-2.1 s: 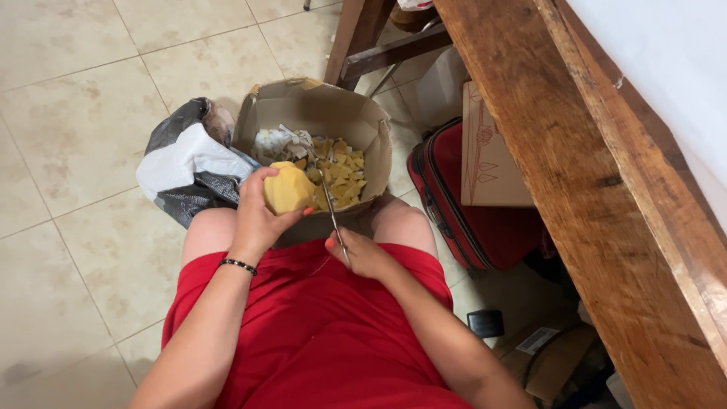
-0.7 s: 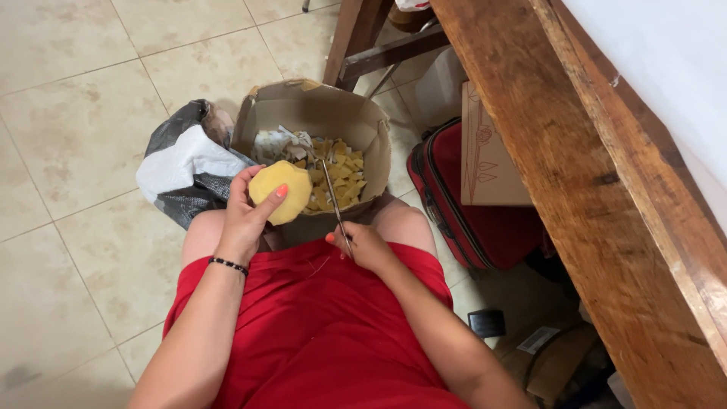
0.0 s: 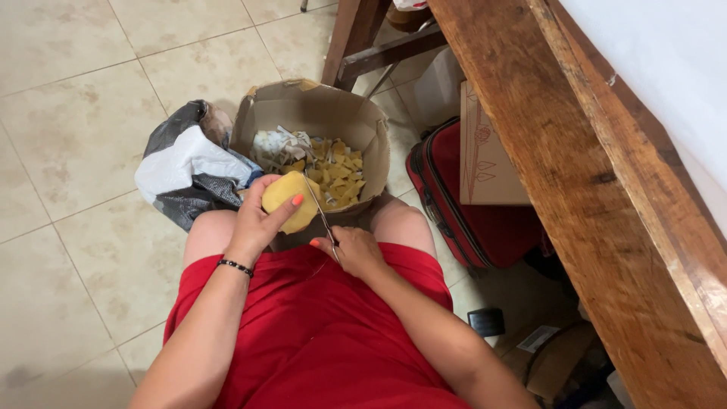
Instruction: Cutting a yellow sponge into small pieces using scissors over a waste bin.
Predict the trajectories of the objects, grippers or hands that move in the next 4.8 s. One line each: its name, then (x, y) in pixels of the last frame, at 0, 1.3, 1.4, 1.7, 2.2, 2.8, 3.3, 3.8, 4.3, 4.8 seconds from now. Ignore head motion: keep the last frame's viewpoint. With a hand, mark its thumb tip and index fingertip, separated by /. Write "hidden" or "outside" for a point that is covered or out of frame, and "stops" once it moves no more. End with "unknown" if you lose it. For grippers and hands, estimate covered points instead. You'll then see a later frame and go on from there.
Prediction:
yellow sponge: (291, 201) (298, 218) (298, 217) (294, 214) (287, 204) (294, 209) (288, 196) (291, 201) (293, 199) (296, 196)
metal scissors: (325, 222) (325, 228) (324, 226) (322, 225) (338, 213) (328, 226) (333, 212) (332, 222) stops
left hand: (304, 197)/(286, 177) (307, 223)/(304, 187) (308, 221)/(306, 187) (303, 215)/(296, 186) (293, 207)/(281, 171) (292, 208)/(286, 181) (283, 198)/(273, 169) (284, 200)/(276, 173) (290, 202)/(281, 174) (310, 219)/(280, 165)
right hand: (315, 240)/(334, 246) (317, 257)/(343, 245) (317, 251)/(343, 247) (314, 245)/(335, 251) (328, 234)/(336, 239) (320, 247)/(340, 249) (325, 238)/(333, 247) (324, 248)/(336, 244) (318, 245)/(331, 249) (317, 242)/(336, 253)

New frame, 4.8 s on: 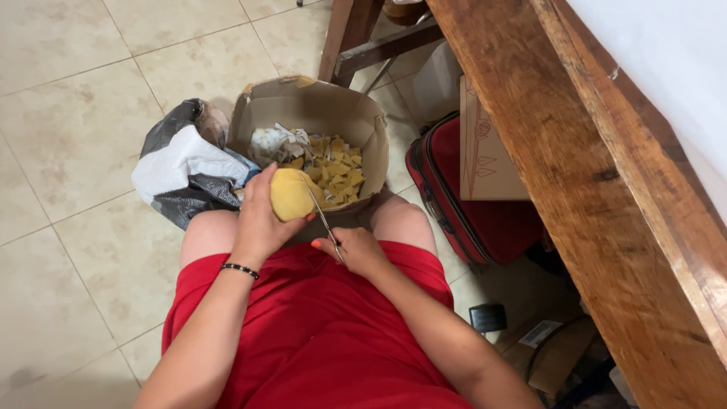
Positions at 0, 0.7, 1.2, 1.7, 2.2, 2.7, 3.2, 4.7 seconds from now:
metal scissors: (326, 224) (325, 219) (324, 223) (323, 218) (328, 211) (333, 210) (319, 200) (327, 210)
left hand: (308, 218)/(275, 163) (302, 224)/(288, 175) (301, 222)/(286, 170) (299, 228)/(298, 179) (301, 222)/(281, 172) (276, 194)/(277, 179) (277, 196)/(274, 172) (314, 214)/(280, 163)
right hand: (315, 241)/(334, 251) (316, 238)/(334, 243) (315, 236)/(335, 248) (314, 238)/(333, 243) (318, 230)/(332, 245) (319, 243)/(346, 222) (321, 235)/(352, 225) (317, 233)/(338, 237)

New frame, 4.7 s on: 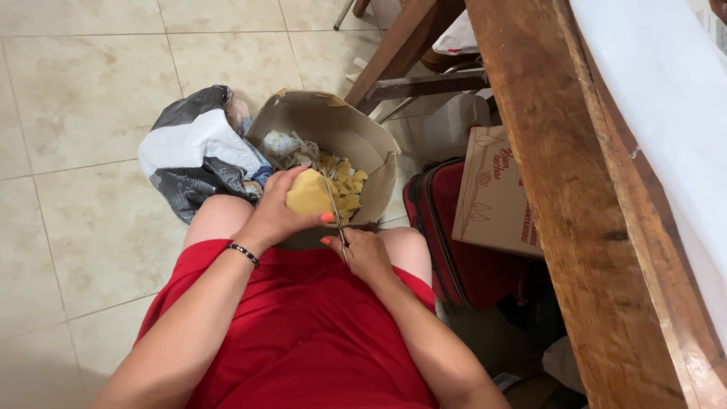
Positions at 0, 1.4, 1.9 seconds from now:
left hand: (330, 219)/(306, 165) (316, 210)/(310, 176) (313, 206)/(303, 173)

